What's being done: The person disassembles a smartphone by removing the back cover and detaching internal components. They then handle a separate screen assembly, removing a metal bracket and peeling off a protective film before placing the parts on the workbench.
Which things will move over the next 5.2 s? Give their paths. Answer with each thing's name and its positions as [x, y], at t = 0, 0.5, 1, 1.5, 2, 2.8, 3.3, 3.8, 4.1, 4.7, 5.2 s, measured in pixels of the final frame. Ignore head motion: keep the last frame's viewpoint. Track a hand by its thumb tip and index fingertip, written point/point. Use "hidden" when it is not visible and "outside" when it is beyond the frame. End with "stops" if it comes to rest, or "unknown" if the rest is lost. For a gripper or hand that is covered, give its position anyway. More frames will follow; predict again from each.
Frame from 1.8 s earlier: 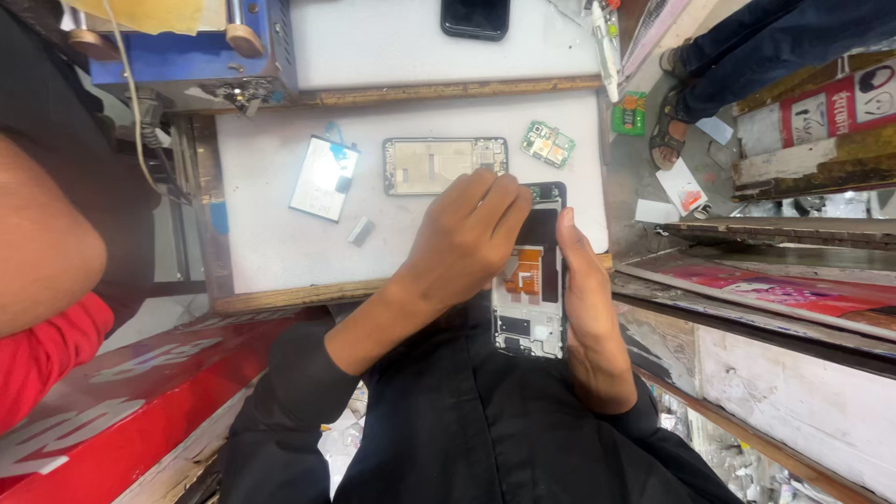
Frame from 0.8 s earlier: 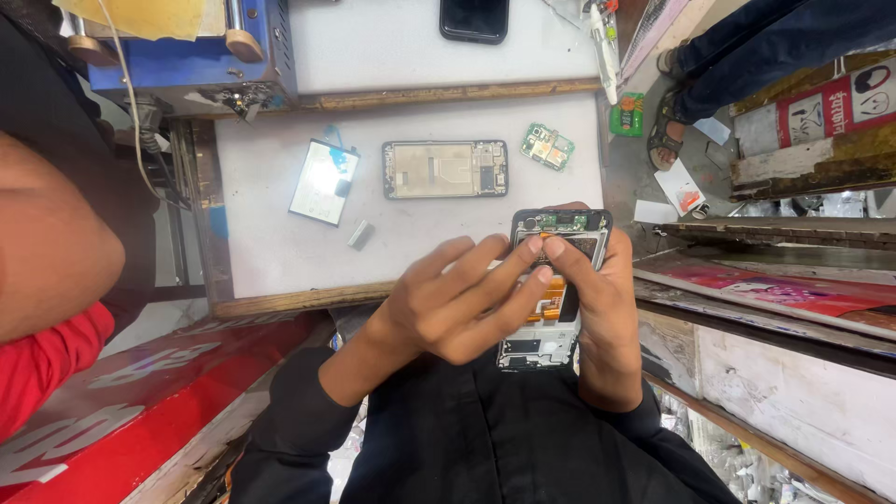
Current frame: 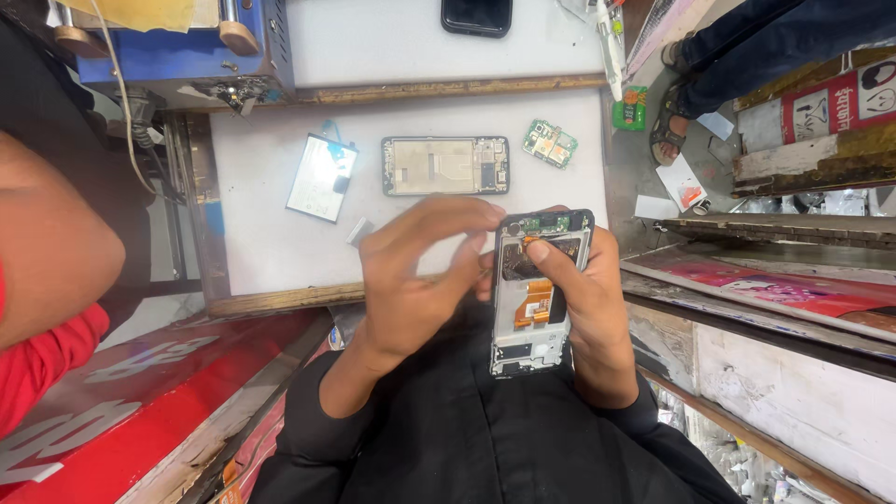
phone screen assembly with orange flex cables: [539, 291] [530, 263] [536, 270] [571, 254] [534, 271] [517, 285] [519, 290] [523, 283] [527, 273] [514, 287] [512, 285]
small thin metal blade: [358, 231] [358, 231] [358, 231] [358, 231] [399, 227] [482, 214] [480, 220] [492, 226] [495, 229] [487, 221] [487, 217]
small narrow green circuit board: [546, 224] [543, 192] [553, 206] [602, 192] [553, 214] [527, 228] [530, 231] [534, 233] [534, 235] [528, 228] [525, 226]
left hand: [476, 236]/[484, 212] [456, 231]/[471, 219] [442, 240]/[453, 227] [344, 220]/[341, 232] [401, 232]/[399, 218] [473, 232]/[467, 215] [472, 240]/[469, 223] [485, 251]/[477, 228] [492, 248]/[486, 237] [477, 231]/[479, 221] [475, 225]/[476, 223]
right hand: [532, 244]/[508, 233] [528, 208]/[503, 205] [539, 220]/[512, 218] [586, 206]/[570, 193] [537, 229]/[518, 220] [513, 244]/[502, 232] [518, 249]/[509, 236] [516, 246]/[511, 230] [516, 246]/[516, 228] [515, 244]/[507, 235] [511, 243]/[502, 232]

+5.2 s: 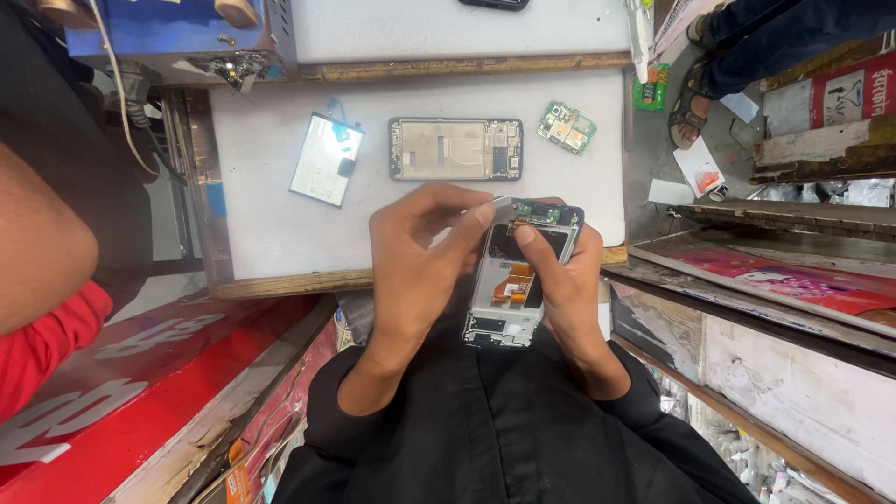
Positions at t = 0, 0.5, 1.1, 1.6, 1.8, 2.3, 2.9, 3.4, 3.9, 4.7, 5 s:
phone screen assembly with orange flex cables: [521, 273] [524, 263] [535, 243] [538, 242] [537, 242] [522, 271] [528, 278] [539, 287] [538, 280] [530, 289] [533, 289]
small thin metal blade: [498, 203] [463, 209] hidden hidden hidden hidden hidden [476, 233] [495, 238] [528, 247] [525, 241]
small narrow green circuit board: [536, 213] [539, 206] [527, 209] [524, 205] [522, 207] [517, 211] [532, 213] stops
left hand: [485, 211]/[486, 208] [457, 213]/[466, 190] [528, 237]/[527, 215] [526, 235]/[525, 216] [523, 232]/[523, 216] [517, 237]/[529, 212] [493, 228]/[491, 220] [447, 230]/[451, 226] [396, 230]/[402, 188] [498, 266]/[506, 231] [500, 264]/[508, 237]

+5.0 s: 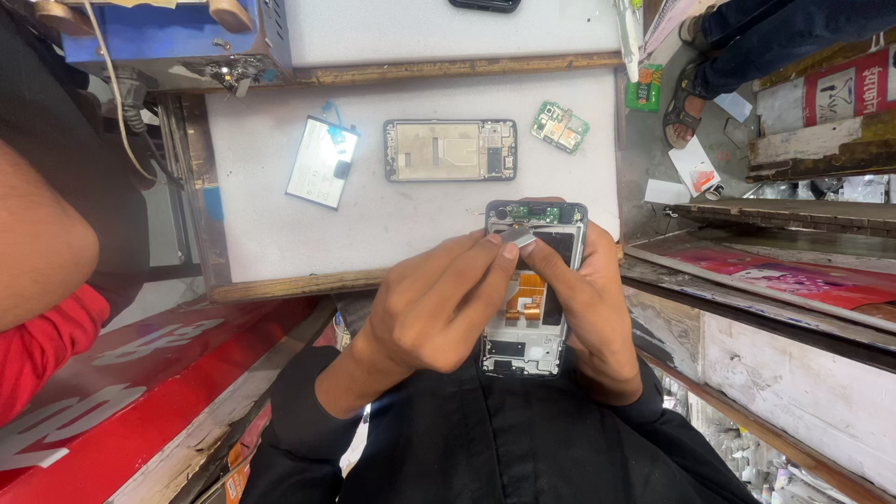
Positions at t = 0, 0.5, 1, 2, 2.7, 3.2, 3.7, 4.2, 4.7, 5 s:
phone screen assembly with orange flex cables: [531, 288] [530, 290] [534, 292] [508, 297] [573, 158] [641, 175] [653, 180] [645, 168] [613, 158] [586, 145]
small thin metal blade: [521, 241] [513, 238] [507, 233] hidden [469, 175] [496, 217] [496, 207] [497, 195] [498, 186] [481, 165]
small narrow green circuit board: [535, 214] [534, 213] [525, 207] hidden [500, 221] [536, 247] [526, 235] [532, 226] [527, 224] [513, 204]
left hand: [496, 264]/[505, 237] [490, 265]/[503, 244] [483, 250]/[481, 241] [514, 199]/[521, 203] [455, 174]/[447, 167] [475, 235]/[479, 209] [483, 234]/[478, 211] [492, 220]/[494, 191] [489, 191]/[493, 175] [472, 161]/[478, 150]
right hand: [527, 243]/[519, 221] [528, 243]/[520, 212] [542, 224]/[517, 212] [486, 245]/[471, 208] [555, 183]/[555, 148] [604, 215]/[637, 145] [595, 216]/[652, 150] [599, 202]/[631, 142] [587, 186]/[593, 143] [568, 163]/[541, 140]

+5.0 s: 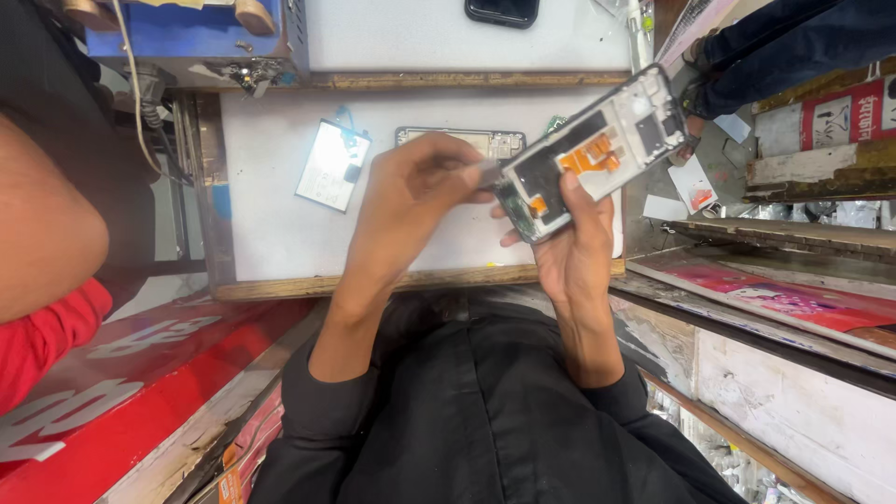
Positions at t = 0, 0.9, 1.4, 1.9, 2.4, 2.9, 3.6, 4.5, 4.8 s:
phone screen assembly with orange flex cables: [588, 157] [558, 151] [572, 145] [587, 147] [593, 146] [593, 147] [620, 165] [512, 248] [514, 252]
small thin metal blade: [487, 174] [364, 224] [364, 224] [364, 224] [364, 224] [364, 224] hidden hidden hidden
small narrow green circuit board: [515, 213] [503, 223] [457, 209] hidden hidden hidden hidden hidden hidden
left hand: [478, 169]/[483, 159] [472, 216]/[490, 191] [433, 214]/[436, 207] [490, 200]/[492, 207] [497, 228]/[499, 224] [502, 233]/[499, 226] [422, 232]/[422, 217] [451, 203]/[461, 175] [467, 223]/[457, 198]
right hand: [571, 174]/[544, 151] [559, 180]/[525, 162] [582, 172]/[540, 151] [595, 181]/[569, 151] [571, 179]/[546, 147] [533, 197]/[538, 154] [541, 212]/[556, 179] [525, 200]/[530, 168] [533, 220]/[554, 179]

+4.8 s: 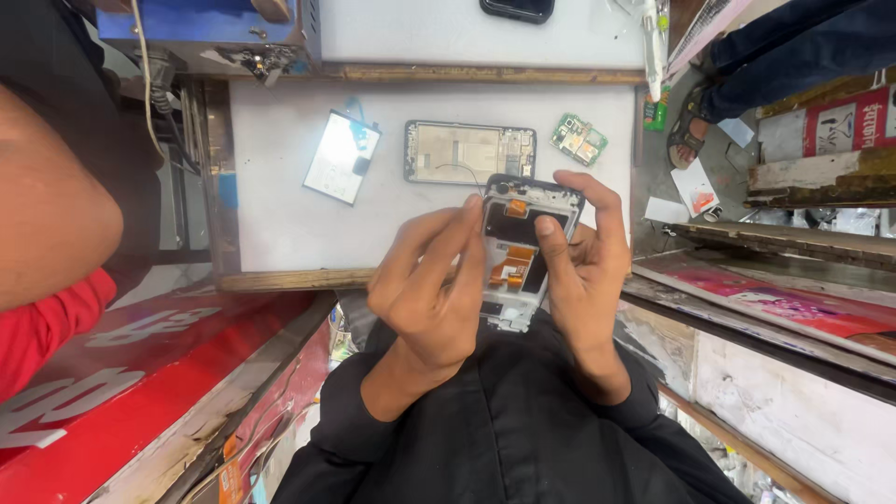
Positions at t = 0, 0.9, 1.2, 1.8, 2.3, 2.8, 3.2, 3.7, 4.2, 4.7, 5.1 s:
phone screen assembly with orange flex cables: [522, 252] [533, 239] [524, 257] [521, 257] [512, 258] [507, 258] [500, 256] [504, 249] [505, 247] [501, 242] [490, 243]
small thin metal blade: hidden hidden hidden hidden [502, 188] [472, 184] [408, 204] hidden hidden hidden hidden
left hand: [479, 221]/[471, 195] [506, 219]/[507, 184] [491, 215]/[492, 188] [490, 232]/[496, 197] [493, 200]/[496, 178] [455, 186]/[457, 181] [405, 213]/[404, 199] [479, 222]/[470, 205] [481, 220]/[472, 205] [480, 208]/[474, 189] [479, 197]/[479, 180]
right hand: [544, 221]/[566, 180] [541, 231]/[570, 199] [545, 235]/[573, 201] [537, 239]/[570, 206] [540, 231]/[564, 199] [536, 216]/[541, 183] [530, 216]/[542, 187] [520, 224]/[534, 197] [521, 226]/[534, 197] [518, 222]/[535, 197] [517, 220]/[512, 189]

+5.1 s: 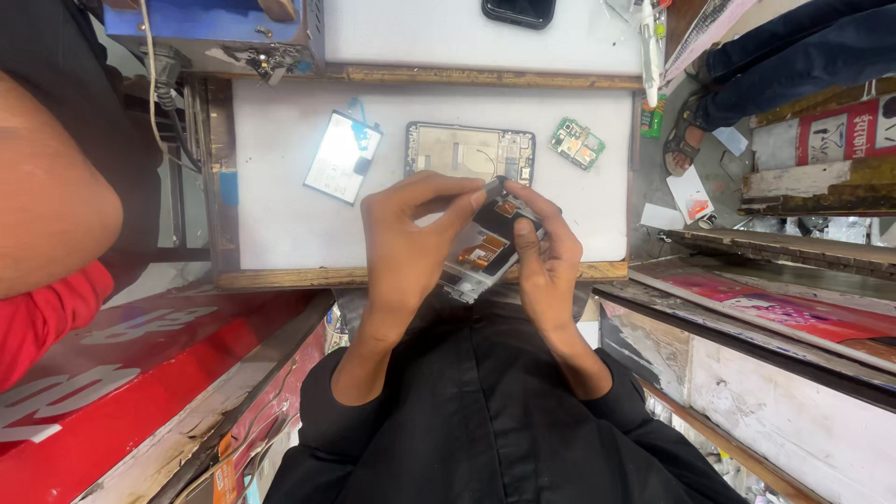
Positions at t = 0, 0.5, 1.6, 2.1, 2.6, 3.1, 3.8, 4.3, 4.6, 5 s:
phone screen assembly with orange flex cables: [490, 241] [479, 241] [576, 232] [592, 228] [586, 195] stops
left hand: [480, 194]/[480, 178] [392, 209]/[388, 203] [384, 197]/[383, 183] [409, 188]/[400, 174] [412, 173]/[400, 165] [410, 174]/[402, 164] [415, 172]/[406, 159] [408, 172]/[404, 155] [407, 193]/[409, 163] [418, 199]/[415, 165]
right hand: [517, 218]/[513, 187] [511, 209]/[504, 184] [618, 201]/[615, 169] [625, 197]/[640, 157] [524, 175]/[534, 125] [453, 192]/[457, 109] [457, 195]/[458, 113] [459, 190]/[460, 112] [457, 189]/[459, 112] [449, 185]/[450, 104]

